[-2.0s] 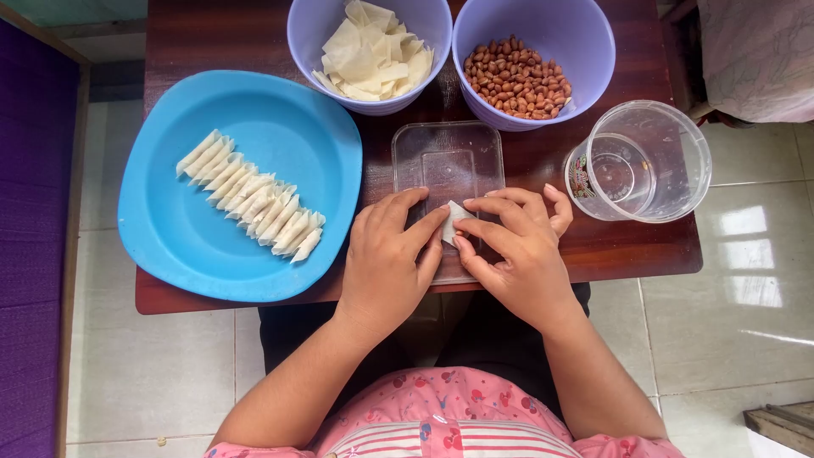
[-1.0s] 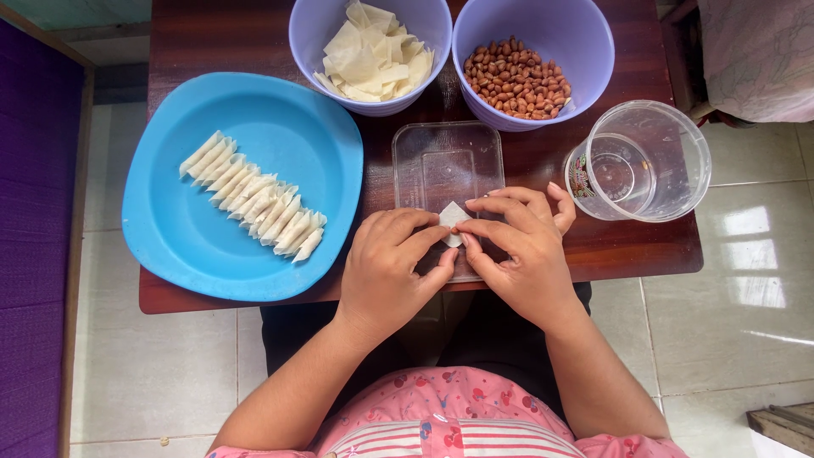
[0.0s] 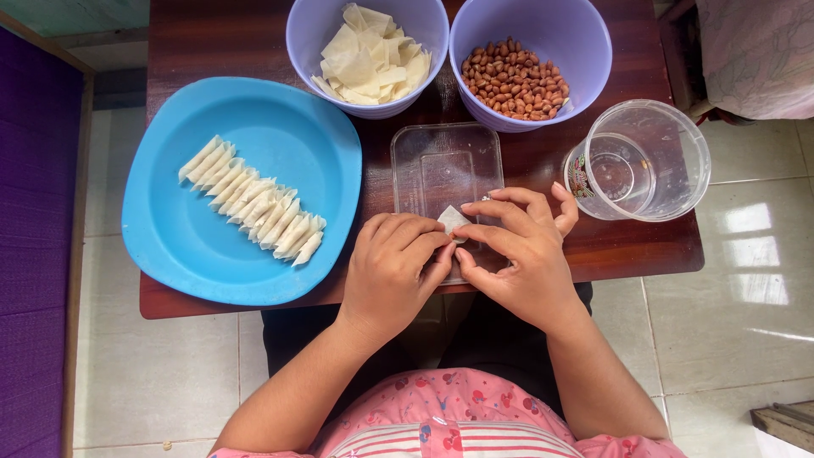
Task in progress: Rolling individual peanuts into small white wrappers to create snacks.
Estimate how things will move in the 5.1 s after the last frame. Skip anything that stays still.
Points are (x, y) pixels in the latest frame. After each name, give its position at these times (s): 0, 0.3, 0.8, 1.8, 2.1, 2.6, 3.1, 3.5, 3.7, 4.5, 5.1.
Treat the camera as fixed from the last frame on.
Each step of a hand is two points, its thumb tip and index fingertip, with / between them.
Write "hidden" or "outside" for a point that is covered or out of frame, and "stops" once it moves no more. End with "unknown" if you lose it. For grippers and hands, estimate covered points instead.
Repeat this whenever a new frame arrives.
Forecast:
left hand: (449, 242)/(448, 242) (450, 239)/(449, 237) (448, 246)/(448, 243) (445, 243)/(443, 238) (446, 241)/(445, 233) (446, 240)/(442, 231) (441, 238)/(439, 231) (440, 239)/(441, 220) (441, 237)/(438, 215) (440, 234)/(446, 221) (443, 236)/(448, 226)
right hand: (457, 248)/(458, 235) (460, 242)/(460, 238) (458, 240)/(460, 238) (455, 242)/(460, 234) (455, 237)/(461, 231) (456, 233)/(457, 234) (453, 240)/(453, 236) (452, 231)/(453, 232) (453, 229)/(452, 228) (453, 226)/(457, 228) (555, 210)/(571, 196)

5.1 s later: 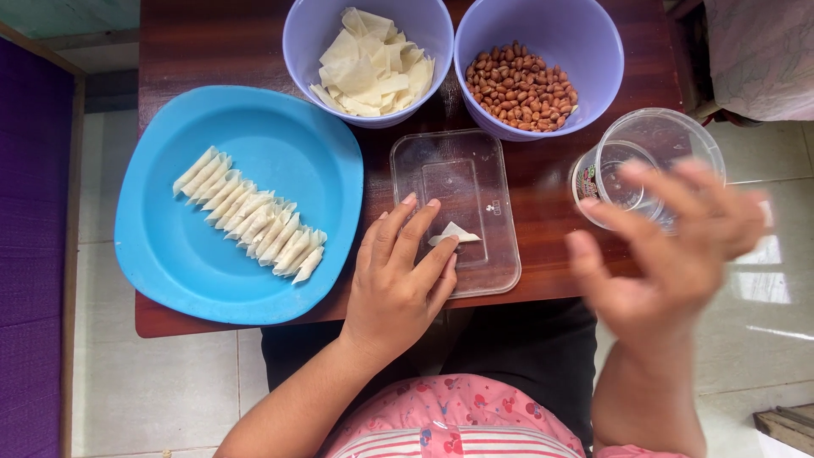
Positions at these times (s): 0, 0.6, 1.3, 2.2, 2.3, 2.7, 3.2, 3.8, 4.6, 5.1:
left hand: (448, 252)/(453, 242) (452, 253)/(454, 243) (450, 253)/(455, 241) (449, 252)/(454, 235) (449, 254)/(454, 236) (448, 250)/(451, 227) (445, 252)/(453, 229) (445, 249)/(447, 221) stops
right hand: (565, 227)/(582, 212) (596, 203)/(634, 239) (490, 243)/(460, 234) (469, 240)/(457, 234) (459, 247)/(460, 232) (460, 234)/(464, 234) (459, 231)/(466, 232) (458, 232)/(460, 233) (464, 231)/(462, 225) (452, 231)/(456, 225)

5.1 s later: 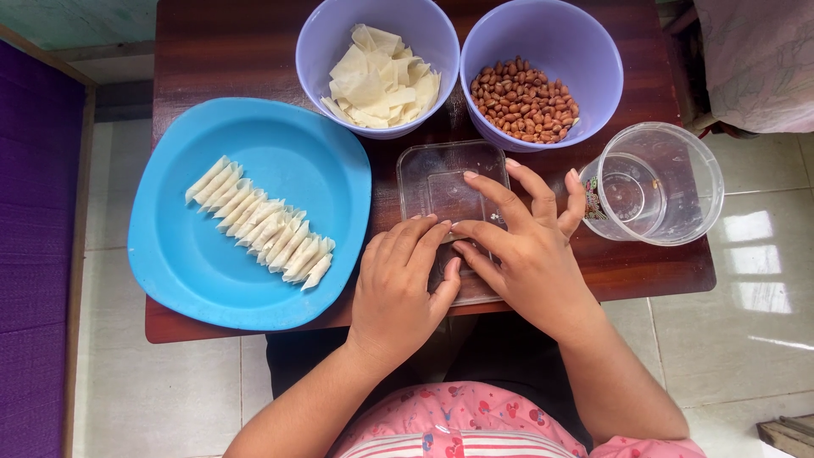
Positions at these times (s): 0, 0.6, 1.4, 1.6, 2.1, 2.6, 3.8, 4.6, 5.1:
small white wrapper: (452, 234) (447, 237) (450, 257) (452, 263) (456, 267) (444, 272) (261, 266) (239, 224) hidden
left hand: (451, 258)/(447, 226) (449, 258)/(446, 218) (462, 267)/(454, 226) (463, 270)/(458, 237) (457, 272)/(456, 261) (460, 277)/(454, 267) (261, 273)/(251, 263) (229, 235)/(232, 228) (218, 210)/(215, 198)
right hand: (457, 239)/(461, 233) (454, 240)/(457, 240) (467, 256)/(460, 261) (467, 260)/(460, 267) (471, 281)/(458, 261) (470, 270)/(460, 268) (271, 266)/(268, 261) (247, 214)/(245, 215) (307, 104)/(295, 94)

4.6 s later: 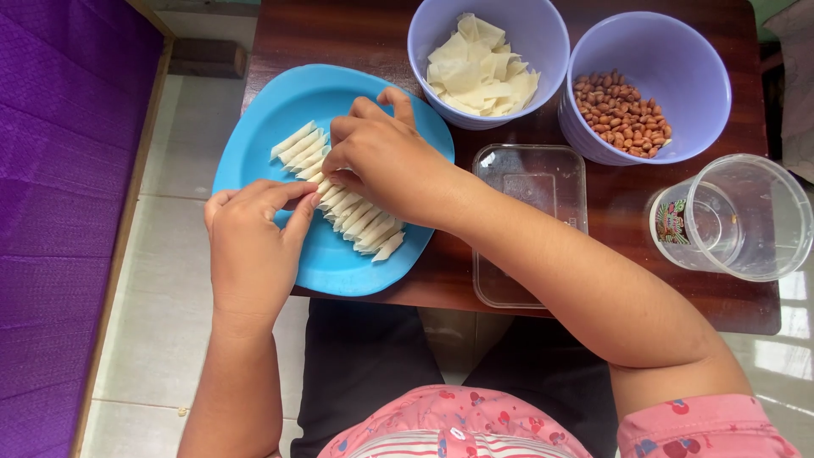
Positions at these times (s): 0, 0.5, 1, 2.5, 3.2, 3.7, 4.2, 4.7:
small white wrapper: hidden hidden hidden (538, 63) (596, 167) (578, 249) (546, 238) (538, 240)
left hand: (315, 195)/(317, 189) (329, 164)/(327, 153) (445, 35)/(459, 32) (516, 57)/(543, 50) (582, 179)/(591, 152) (573, 240)/(569, 241) (538, 251)/(540, 245) (529, 251)/(531, 223)
right hand: (331, 178)/(329, 178) (430, 76)/(421, 65) (507, 17)/(494, 18) (559, 53)/(548, 35) (603, 167)/(636, 102) (579, 259)/(590, 217) (548, 266)/(549, 260) (550, 254)/(552, 237)

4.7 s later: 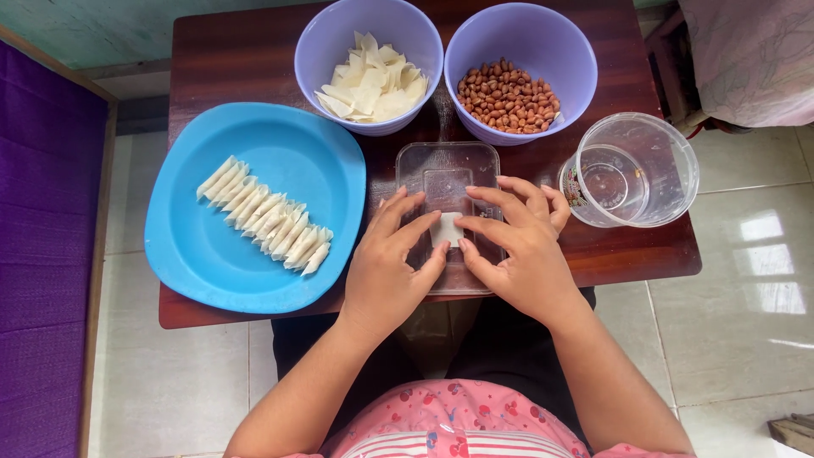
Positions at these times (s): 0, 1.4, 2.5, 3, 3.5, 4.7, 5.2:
reddish-brown peanut: hidden hidden hidden (486, 218) (465, 235) (463, 238) (454, 234)
left hand: (443, 241)/(439, 214) (473, 82)/(493, 85) (501, 74)/(510, 77) (465, 230)/(460, 221) (450, 255)/(451, 236) (448, 254)/(441, 228) (445, 253)/(438, 226)
right hand: (462, 240)/(458, 224) (572, 70)/(559, 72) (561, 72)/(561, 73) (492, 220)/(493, 210) (469, 239)/(467, 232) (467, 243)/(465, 239) (459, 238)/(456, 234)

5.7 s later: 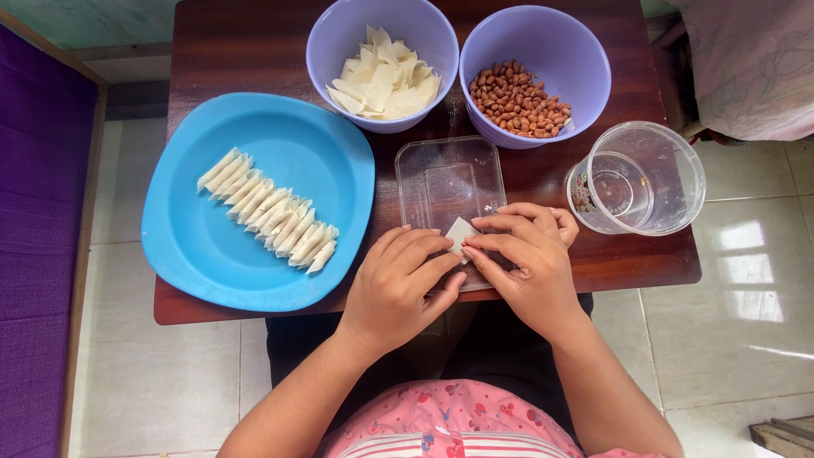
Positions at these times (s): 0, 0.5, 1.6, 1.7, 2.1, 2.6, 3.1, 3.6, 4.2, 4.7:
left hand: (461, 269)/(460, 257) (457, 265)/(456, 247) (456, 264)/(456, 255) (456, 263)/(457, 253) (457, 262)/(455, 252) (456, 268)/(455, 267) (449, 259)/(448, 259) (447, 258)/(446, 258) (447, 258)/(446, 255) (448, 257)/(445, 248)
right hand: (469, 247)/(468, 242) (466, 247)/(463, 244) (471, 256)/(462, 253) (470, 258)/(461, 253) (463, 264)/(460, 254) (460, 257)/(460, 255) stops

